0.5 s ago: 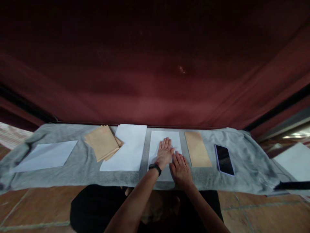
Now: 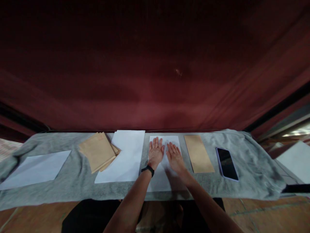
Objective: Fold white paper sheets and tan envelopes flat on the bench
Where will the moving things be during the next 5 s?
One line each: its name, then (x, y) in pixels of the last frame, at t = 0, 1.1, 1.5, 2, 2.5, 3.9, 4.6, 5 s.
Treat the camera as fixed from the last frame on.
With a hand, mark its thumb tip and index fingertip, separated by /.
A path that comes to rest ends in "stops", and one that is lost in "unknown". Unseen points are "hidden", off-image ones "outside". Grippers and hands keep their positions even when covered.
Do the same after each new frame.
white paper sheet: (166, 161) (166, 161) (166, 161) (166, 161) (166, 161) (166, 160) (165, 167) (169, 175)
left hand: (162, 147)/(161, 140) (160, 173)/(162, 161) (157, 179)/(153, 167) (156, 189)/(157, 177) (162, 185)/(163, 172) (151, 171)/(149, 167) (149, 183)/(145, 181) unknown
right hand: (168, 154)/(168, 146) (164, 164)/(164, 154) (175, 176)/(177, 164) (179, 180)/(182, 167) (173, 178)/(172, 167) (178, 171)/(178, 161) (192, 180)/(184, 171) (187, 185)/(184, 174)

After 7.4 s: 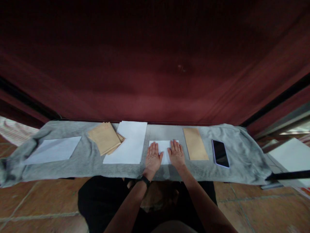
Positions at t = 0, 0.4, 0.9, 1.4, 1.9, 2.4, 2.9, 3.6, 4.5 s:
left hand: (161, 153)/(157, 144) (159, 153)/(155, 145) (163, 155)/(161, 146) (163, 154)/(161, 146) (158, 157)/(154, 148) (167, 169)/(165, 156) (160, 172)/(156, 158) (169, 166)/(165, 153) (161, 152)/(161, 143)
right hand: (169, 149)/(171, 142) (173, 151)/(176, 143) (171, 150)/(174, 143) (167, 151)/(169, 143) (173, 154)/(176, 146) (169, 163)/(166, 155) (174, 166)/(175, 155) (175, 167)/(177, 156) (166, 151)/(168, 143)

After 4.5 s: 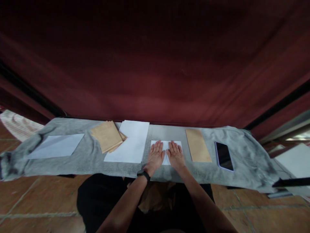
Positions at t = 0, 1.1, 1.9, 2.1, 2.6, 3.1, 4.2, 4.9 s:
white paper sheet: (166, 152) (166, 152) (166, 152) (166, 153) (167, 152) (169, 139) (167, 160) (168, 152)
left hand: (163, 152)/(163, 143) (165, 166)/(166, 154) (159, 168)/(156, 156) (159, 168)/(155, 157) (160, 168)/(155, 157) (149, 165)/(147, 154) (157, 157)/(163, 152) (157, 155)/(157, 157)
right hand: (168, 151)/(170, 143) (172, 156)/(172, 147) (179, 160)/(181, 151) (182, 157)/(183, 150) (180, 156)/(180, 158) (177, 147)/(172, 146) (183, 175)/(173, 167) (180, 157)/(180, 151)

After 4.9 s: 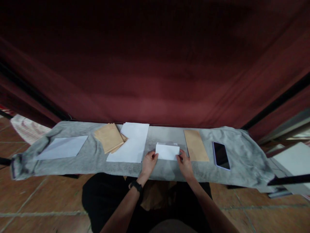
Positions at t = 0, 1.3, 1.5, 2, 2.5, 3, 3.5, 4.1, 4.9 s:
left hand: (157, 155)/(157, 157) (157, 151)/(156, 151) (158, 150)/(156, 148) (169, 153)/(164, 145) (167, 154)/(164, 145) (168, 160)/(170, 152) (171, 166)/(172, 155) (164, 159)/(161, 149) (166, 152)/(162, 143)
right hand: (179, 156)/(178, 151) (168, 155)/(170, 148) (168, 156)/(170, 147) (172, 154)/(172, 146) (170, 154)/(171, 147) (170, 158)/(170, 150) (173, 159)/(174, 149) stops

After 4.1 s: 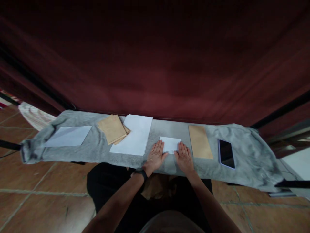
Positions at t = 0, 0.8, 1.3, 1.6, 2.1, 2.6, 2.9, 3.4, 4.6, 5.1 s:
white paper sheet: (170, 146) (170, 146) (170, 145) (171, 145) (167, 135) (171, 148) stops
left hand: (166, 153)/(163, 144) (168, 146)/(165, 138) (167, 146)/(164, 138) (166, 145)/(164, 137) (154, 142)/(150, 134) (170, 154)/(172, 146) (173, 154)/(174, 145) (166, 148)/(164, 140) (170, 164)/(170, 153) (177, 172)/(176, 157)
right hand: (176, 153)/(179, 144) (176, 151)/(179, 143) (175, 147)/(175, 139) (176, 142)/(175, 137) (177, 137)/(173, 135) (182, 157)/(175, 154) (178, 155)/(174, 149) (175, 151)/(177, 143) (176, 163)/(178, 152) (178, 165)/(180, 154)

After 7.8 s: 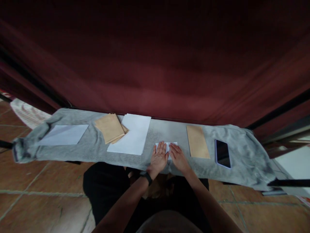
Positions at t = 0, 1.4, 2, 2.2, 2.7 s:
left hand: (167, 154)/(166, 144) (168, 160)/(167, 149) (169, 156)/(166, 146) (166, 153)/(162, 143) (171, 165)/(171, 153)
right hand: (172, 154)/(169, 148) (172, 152)/(175, 144) stops

